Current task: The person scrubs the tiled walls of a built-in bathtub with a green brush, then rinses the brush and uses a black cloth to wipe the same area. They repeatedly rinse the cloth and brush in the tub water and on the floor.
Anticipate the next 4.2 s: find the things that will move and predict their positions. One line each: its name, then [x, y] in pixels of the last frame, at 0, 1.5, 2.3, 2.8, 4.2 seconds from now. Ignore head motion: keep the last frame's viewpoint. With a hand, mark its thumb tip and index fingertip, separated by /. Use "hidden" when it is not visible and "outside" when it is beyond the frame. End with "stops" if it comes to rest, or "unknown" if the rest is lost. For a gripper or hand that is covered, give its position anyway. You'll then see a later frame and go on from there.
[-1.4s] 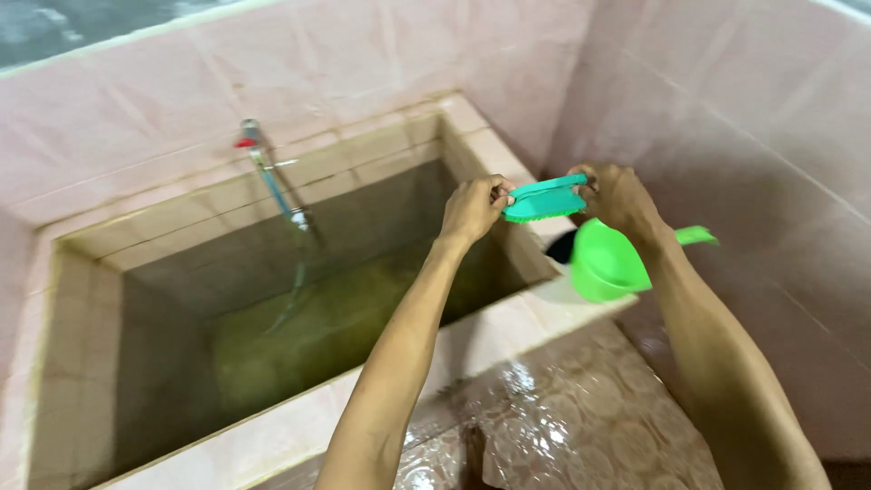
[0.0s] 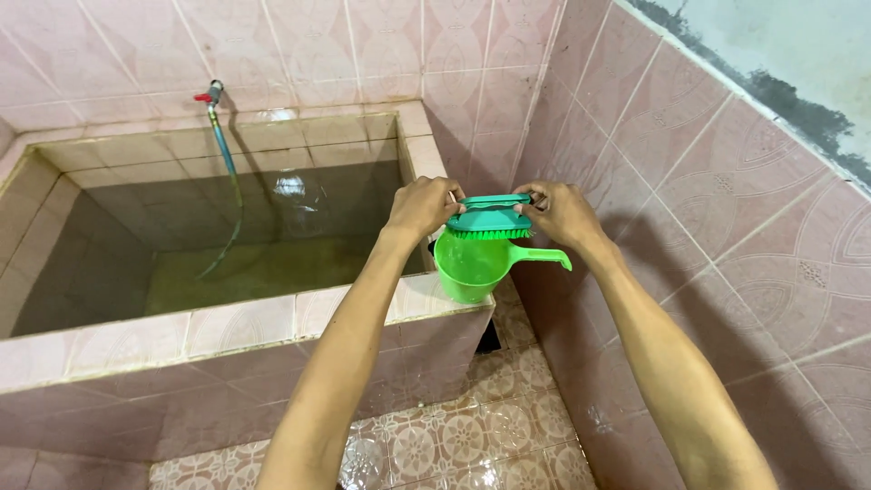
teal scrub brush: [490, 218] [392, 294] stops
black cloth: [433, 248] [433, 248] [437, 252] [458, 189] [465, 214]
left hand: [458, 208]/[458, 206] [364, 285]/[362, 280] [409, 252]/[426, 222] [431, 178]/[435, 169] [435, 204]/[447, 162]
right hand: [520, 211]/[516, 192] [408, 279]/[405, 264] [455, 220]/[458, 224] [438, 169]/[451, 163] [456, 226]/[471, 195]

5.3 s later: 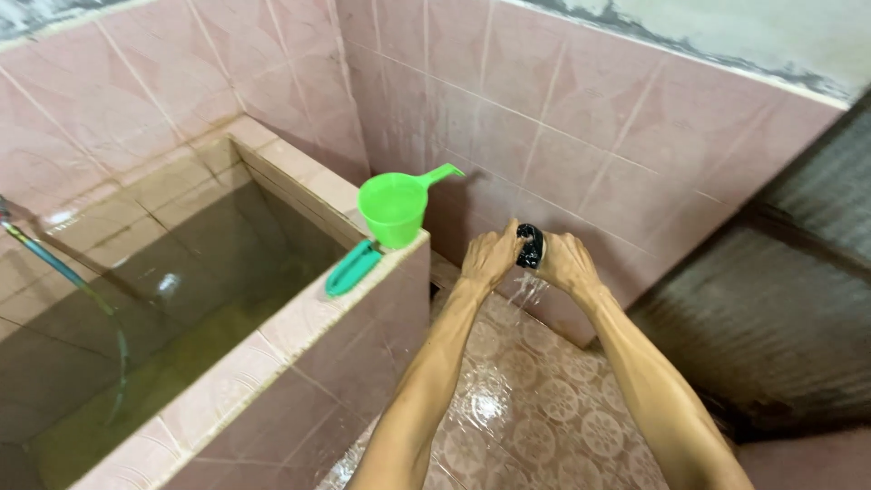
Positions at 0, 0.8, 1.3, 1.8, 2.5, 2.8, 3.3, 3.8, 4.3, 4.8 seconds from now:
black cloth: [528, 245] [425, 256] [204, 247] [172, 240] [164, 165] [187, 151] [196, 155] [220, 196] [141, 168] [124, 227]
left hand: [521, 238]/[510, 234] [414, 272]/[409, 236] [179, 272]/[176, 251] [134, 257]/[136, 246] [142, 176]/[141, 179] [164, 167]/[159, 178] [184, 175]/[183, 185] [213, 213]/[210, 221] [124, 191]/[117, 198] [111, 246]/[104, 251]
right hand: [529, 266]/[535, 253] [441, 269]/[442, 250] [224, 217]/[226, 218] [182, 225]/[192, 216] [169, 130]/[166, 123] [200, 137]/[203, 133] [198, 144]/[208, 139] [226, 181]/[229, 179] [150, 155]/[153, 151] [140, 211]/[144, 211]

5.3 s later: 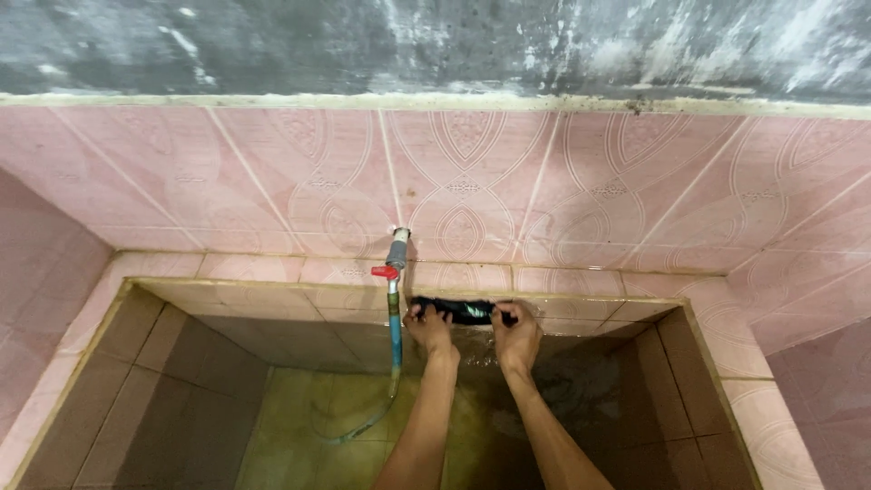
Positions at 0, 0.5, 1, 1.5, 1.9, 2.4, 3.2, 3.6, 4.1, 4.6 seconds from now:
black cloth: [464, 312] [440, 310] [464, 343] [417, 388] [323, 379] [318, 309] [347, 338] [272, 290] [265, 316] [251, 316]
left hand: [434, 309]/[421, 310] [421, 305]/[404, 307] [438, 346]/[437, 339] [375, 378]/[378, 375] [280, 370]/[286, 366] [298, 305]/[294, 305] [318, 334]/[311, 330] [236, 289]/[220, 287] [244, 312]/[238, 313] [216, 312]/[218, 310]
right hand: [496, 310]/[498, 307] [474, 322]/[471, 316] [497, 366]/[486, 354] [465, 391]/[458, 385] [360, 396]/[363, 379] [340, 325]/[351, 310] [373, 359]/[373, 333] [318, 309]/[311, 288] [288, 337]/[292, 316] [272, 330]/[274, 310]

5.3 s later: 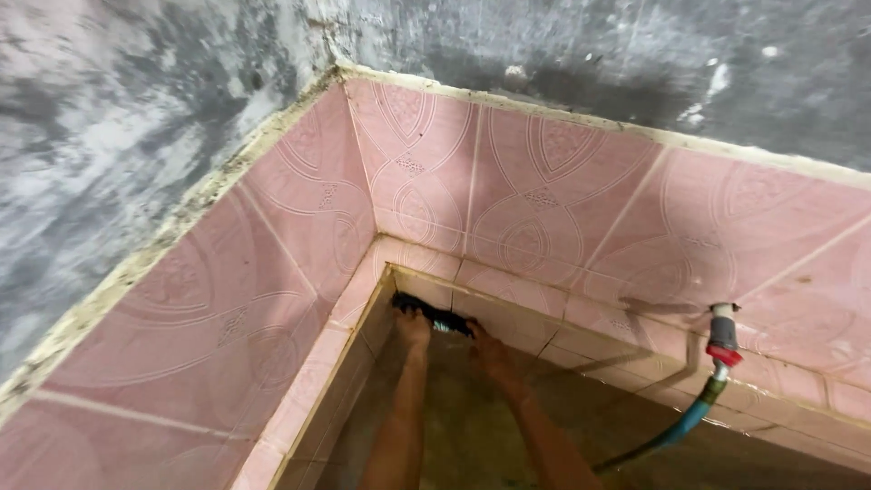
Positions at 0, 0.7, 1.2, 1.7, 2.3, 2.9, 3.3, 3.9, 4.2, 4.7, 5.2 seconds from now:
black cloth: [437, 317] [430, 299] [408, 379] [354, 408] [381, 313] [397, 323] [392, 335] [370, 394] [351, 437] outside outside
left hand: [417, 303]/[409, 302] [400, 302]/[385, 292] [356, 374]/[345, 371] [308, 449]/[332, 445] [369, 353]/[370, 335] [378, 378]/[379, 378] [375, 375]/[375, 363] [348, 467]/[347, 462] outside outside outside
right hand: [471, 347]/[469, 323] [481, 336]/[476, 299] [468, 352]/[474, 349] [401, 357]/[390, 338] [403, 304]/[391, 275] [403, 330]/[404, 303] [401, 325]/[398, 296] [388, 387]/[380, 353] [371, 425]/[363, 398] [312, 475]/[307, 446] outside

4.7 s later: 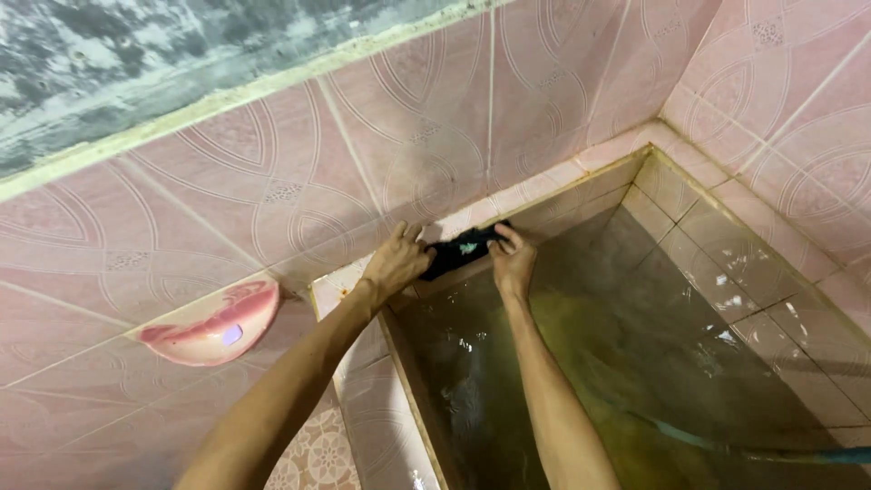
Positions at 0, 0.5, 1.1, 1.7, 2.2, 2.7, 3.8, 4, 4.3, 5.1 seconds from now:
black cloth: [461, 250] [437, 297] [446, 274] [512, 413] outside outside outside outside hidden outside
left hand: [416, 261]/[421, 262] [405, 304]/[400, 311] [403, 276]/[392, 271] [454, 376]/[468, 359] outside outside outside outside unknown
right hand: [489, 246]/[496, 227] [466, 297]/[459, 279] [494, 275]/[490, 258] [585, 456]/[598, 440] outside outside outside outside unknown

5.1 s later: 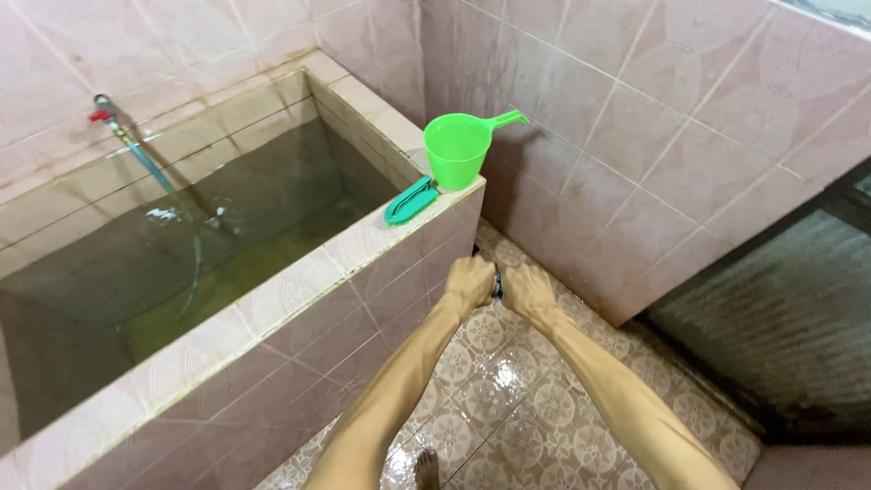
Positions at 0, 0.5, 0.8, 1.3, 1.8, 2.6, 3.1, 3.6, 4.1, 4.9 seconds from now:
black cloth: [497, 284] [479, 248] [473, 171] [450, 120] [461, 152] [478, 107] [504, 180] [537, 257] [558, 326] [460, 250]
left hand: [486, 294]/[484, 281] [463, 248]/[480, 217] [459, 174]/[459, 160] [442, 129]/[435, 111] [450, 151]/[445, 148] [478, 93]/[466, 79] [468, 186]/[496, 149] [520, 249]/[527, 246] [546, 349]/[541, 332] [460, 263]/[455, 236]
right hand: [508, 290]/[511, 287] [467, 270]/[481, 234] [476, 166]/[480, 155] [465, 104]/[457, 97] [466, 139]/[464, 137] [487, 115]/[483, 90] [498, 215]/[500, 203] [526, 283]/[536, 272] [578, 335]/[564, 316] [475, 263]/[474, 229]

